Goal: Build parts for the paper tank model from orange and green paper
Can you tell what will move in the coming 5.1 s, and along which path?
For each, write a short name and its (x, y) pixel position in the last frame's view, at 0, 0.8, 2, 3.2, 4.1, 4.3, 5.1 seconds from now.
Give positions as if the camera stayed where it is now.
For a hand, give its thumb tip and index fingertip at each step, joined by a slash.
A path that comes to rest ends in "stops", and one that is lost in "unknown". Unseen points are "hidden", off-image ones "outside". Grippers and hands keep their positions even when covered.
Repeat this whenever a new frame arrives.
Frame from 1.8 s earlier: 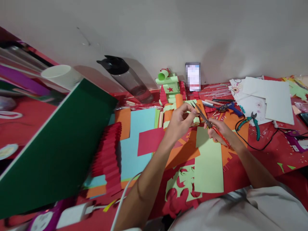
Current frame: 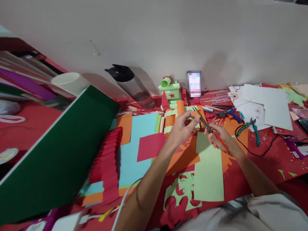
red-handled scissors: (211, 130) (211, 130) (211, 130) (222, 122) (211, 129) stops
small orange paper piece: (199, 119) (199, 117) (198, 118) (210, 126) (200, 117) stops
left hand: (202, 119)/(196, 122) (202, 115)/(198, 124) (203, 116)/(198, 124) (209, 128)/(206, 130) (202, 117)/(196, 122) stops
right hand: (206, 134)/(206, 136) (208, 134)/(205, 134) (207, 135)/(205, 135) (209, 127)/(215, 121) (206, 135)/(204, 133) stops

